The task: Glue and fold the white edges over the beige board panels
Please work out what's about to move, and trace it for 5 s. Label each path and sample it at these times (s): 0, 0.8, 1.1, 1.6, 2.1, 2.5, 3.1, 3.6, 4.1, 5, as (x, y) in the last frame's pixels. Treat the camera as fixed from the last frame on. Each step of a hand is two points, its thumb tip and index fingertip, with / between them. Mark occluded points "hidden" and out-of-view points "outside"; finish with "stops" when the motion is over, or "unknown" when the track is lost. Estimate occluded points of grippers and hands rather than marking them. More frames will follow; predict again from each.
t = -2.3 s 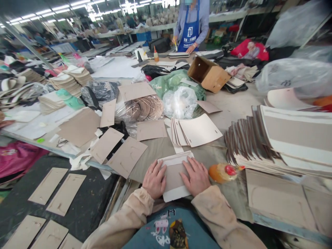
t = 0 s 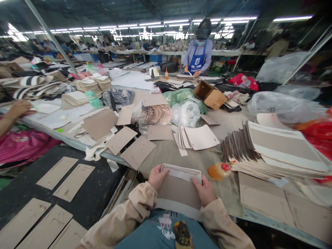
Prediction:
white sheet with beige board and folded edge: (179, 191) (182, 195) (182, 195) (182, 194) (182, 193) (183, 193) (181, 195) (183, 196) (184, 195) (186, 194)
left hand: (169, 169)/(169, 169) (173, 172)/(172, 173) (173, 175)/(172, 174) (175, 176)/(176, 174) (174, 176)/(177, 175) (174, 176)/(176, 175) (171, 173)/(173, 174) (171, 172)/(173, 173) (171, 171)/(174, 172) (175, 171)/(176, 174)
right hand: (193, 177)/(192, 174) (195, 180)/(197, 172) (197, 180)/(203, 169) (175, 194)/(171, 178) (172, 200)/(172, 179) (171, 203)/(171, 180) (194, 186)/(201, 173) (201, 180)/(202, 173) (203, 177)/(202, 173) (196, 176)/(197, 176)

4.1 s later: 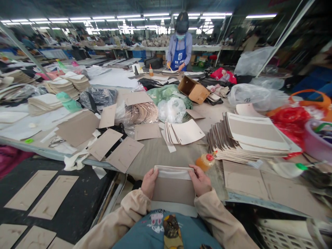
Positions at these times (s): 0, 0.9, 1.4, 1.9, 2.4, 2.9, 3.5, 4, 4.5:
right hand: (190, 170)/(190, 166) (183, 170)/(185, 170) (185, 169)/(186, 163) (176, 171)/(177, 171) (176, 173)/(178, 171) (176, 173)/(178, 171) (177, 172)/(178, 169) (181, 165)/(184, 155) (188, 172)/(189, 164)

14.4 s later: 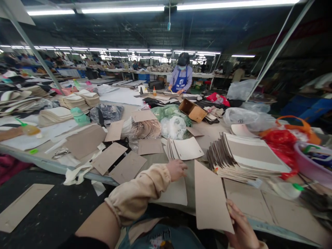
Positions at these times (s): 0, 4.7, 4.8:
beige board panel: (211, 199) (170, 184) (170, 184)
right hand: (228, 207)/(223, 202) (185, 189)/(186, 190) (185, 189)/(186, 190)

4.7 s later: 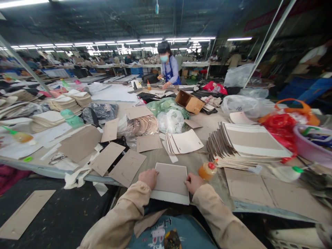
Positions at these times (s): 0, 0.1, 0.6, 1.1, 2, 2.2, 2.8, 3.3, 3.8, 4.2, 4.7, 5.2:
right hand: (186, 182)/(188, 182) (186, 181)/(188, 182) (183, 179)/(183, 180) (164, 186)/(170, 170) unknown

